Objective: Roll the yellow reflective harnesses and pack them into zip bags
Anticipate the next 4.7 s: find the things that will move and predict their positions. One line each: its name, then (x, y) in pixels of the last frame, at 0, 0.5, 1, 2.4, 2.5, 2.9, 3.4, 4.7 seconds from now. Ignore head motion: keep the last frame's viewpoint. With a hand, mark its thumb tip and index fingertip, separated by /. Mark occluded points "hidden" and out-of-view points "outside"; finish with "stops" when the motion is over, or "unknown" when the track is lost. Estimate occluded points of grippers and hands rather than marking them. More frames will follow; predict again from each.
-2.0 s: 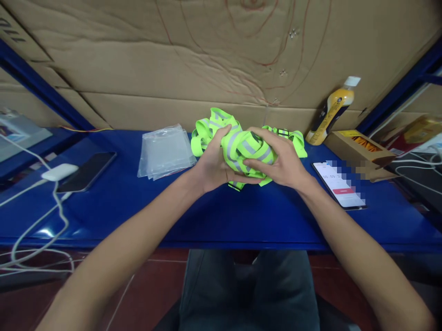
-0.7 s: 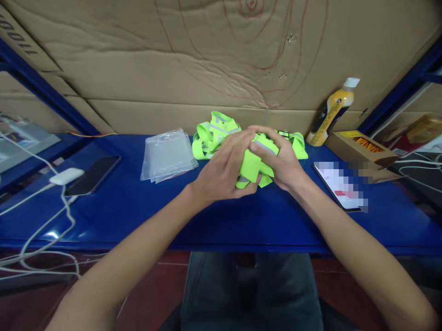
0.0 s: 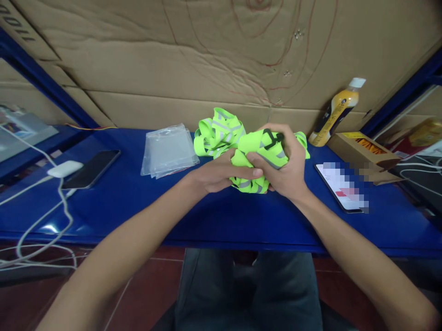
yellow reflective harness: (261, 154) (256, 154) (256, 161) (258, 149) (257, 147) (262, 149) (250, 142) (251, 160)
left hand: (267, 176)/(266, 167) (265, 173)/(262, 159) (264, 180)/(263, 149) (258, 142)/(255, 138) (256, 140)/(253, 136) (278, 164)/(262, 138) (261, 158)/(250, 126) (236, 125)/(243, 132)
right hand: (246, 155)/(258, 132) (274, 135)/(252, 134) (255, 147)/(250, 142) (290, 118)/(258, 130) (286, 118)/(254, 130) unknown

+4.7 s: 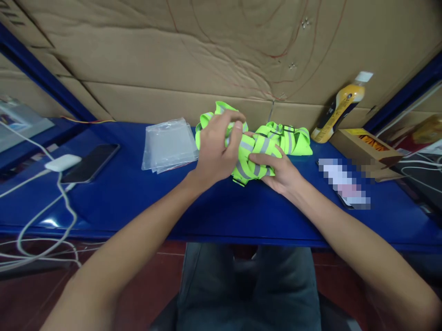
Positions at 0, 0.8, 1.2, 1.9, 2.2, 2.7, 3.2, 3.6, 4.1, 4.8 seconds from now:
yellow reflective harness: (256, 154) (250, 157) (264, 145) (282, 142) (280, 143) (305, 140) (283, 146) (278, 150) (277, 152) (260, 147)
clear zip bag: (170, 143) (170, 143) (174, 142) (223, 147) (229, 153) (244, 145) (232, 147) (224, 151) (225, 158) (223, 150)
left hand: (242, 118)/(247, 126) (212, 92)/(235, 120) (200, 142)/(174, 133) (229, 164)/(226, 109) (250, 150)/(222, 112) (249, 160)/(271, 113) (271, 167)/(259, 117) (268, 172)/(261, 136) (266, 174)/(261, 141) (256, 170)/(253, 121)
right hand: (247, 158)/(243, 138) (244, 165)/(244, 136) (256, 151)/(261, 124) (277, 150)/(283, 122) (275, 150)/(280, 125) (302, 144)/(303, 115) (274, 156)/(279, 127) (264, 162)/(273, 139) (263, 144)/(284, 141) (259, 154)/(268, 153)

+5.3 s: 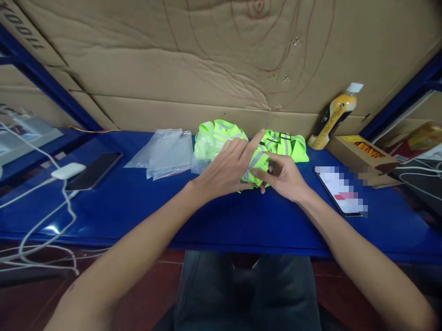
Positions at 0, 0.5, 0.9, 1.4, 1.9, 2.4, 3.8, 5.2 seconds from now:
yellow reflective harness: (256, 165) (253, 157) (255, 165) (257, 164) (257, 167) (244, 168) (237, 190) (241, 172)
clear zip bag: (222, 160) (228, 157) (230, 162) (231, 161) (234, 164) (232, 165) (237, 190) (239, 169)
left hand: (261, 183)/(266, 130) (255, 171)/(245, 142) (254, 174)/(251, 150) (253, 178)/(251, 148) (261, 179)/(256, 151) (251, 175)/(253, 152) (265, 167)/(247, 175) (241, 131)/(239, 146)
right hand: (246, 174)/(249, 166) (254, 166)/(260, 164) (248, 171)/(259, 174) (251, 158)/(259, 165) (249, 165)/(259, 169) (251, 175)/(246, 180) (250, 174)/(260, 180) (264, 145)/(267, 157)

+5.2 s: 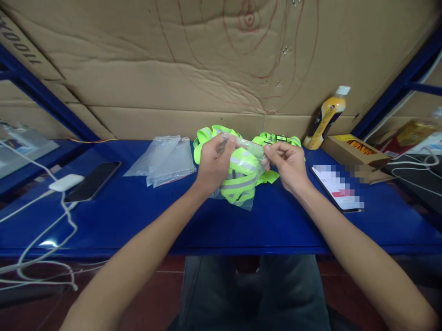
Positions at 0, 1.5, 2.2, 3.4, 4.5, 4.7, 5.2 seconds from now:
yellow reflective harness: (241, 175) (248, 180) (251, 188) (251, 189) (252, 187) (244, 182) (245, 178)
clear zip bag: (240, 172) (248, 178) (251, 185) (251, 187) (252, 185) (243, 180) (244, 176)
left hand: (240, 136)/(238, 150) (250, 148)/(247, 152) (255, 155)/(250, 156) (253, 152)/(245, 159) (252, 150)/(249, 155) (245, 142)/(243, 152) (238, 137)/(241, 151)
right hand: (262, 148)/(266, 159) (262, 151)/(263, 153) (257, 157)/(261, 160) (255, 155)/(256, 159) (259, 154)/(259, 156) (262, 152)/(261, 156) (266, 150)/(265, 156)

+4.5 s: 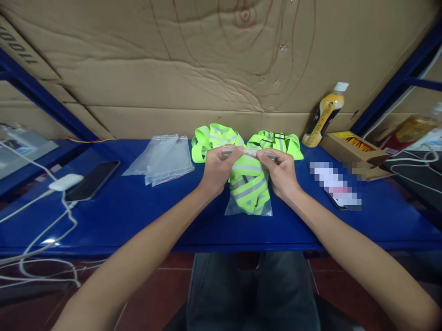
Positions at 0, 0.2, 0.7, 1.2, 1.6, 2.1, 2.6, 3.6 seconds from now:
yellow reflective harness: (249, 185) (241, 180) (241, 176) (252, 166) (186, 116) (150, 135) (127, 147) (145, 158)
clear zip bag: (249, 182) (240, 177) (241, 173) (252, 160) (182, 107) (148, 131) (128, 145) (144, 157)
left hand: (248, 148)/(245, 153) (241, 140)/(240, 150) (234, 135)/(238, 149) (263, 168)/(255, 152) (198, 116)/(187, 107) unknown
right hand: (255, 152)/(256, 154) (258, 150)/(257, 153) (262, 147)/(261, 154) (276, 138)/(272, 144) (242, 171)/(242, 157) (236, 180)/(234, 169) stops

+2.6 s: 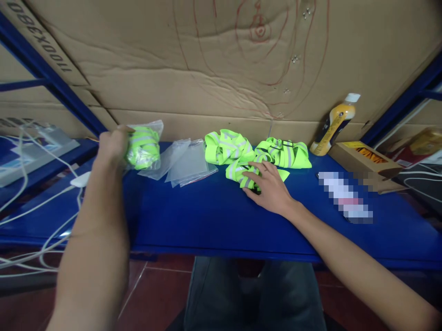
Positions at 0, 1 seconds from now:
yellow reflective harness: (143, 149) (158, 160)
clear zip bag: (144, 147) (158, 159)
left hand: (141, 124)/(135, 130) (165, 141)/(154, 143)

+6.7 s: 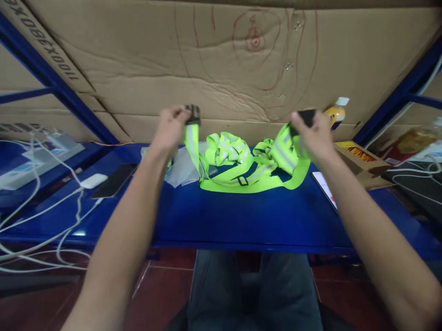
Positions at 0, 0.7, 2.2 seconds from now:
left hand: (195, 110)/(188, 116) (243, 170)/(248, 161) unknown
right hand: (279, 122)/(284, 121) (258, 170)/(255, 164) (263, 163)/(252, 144)

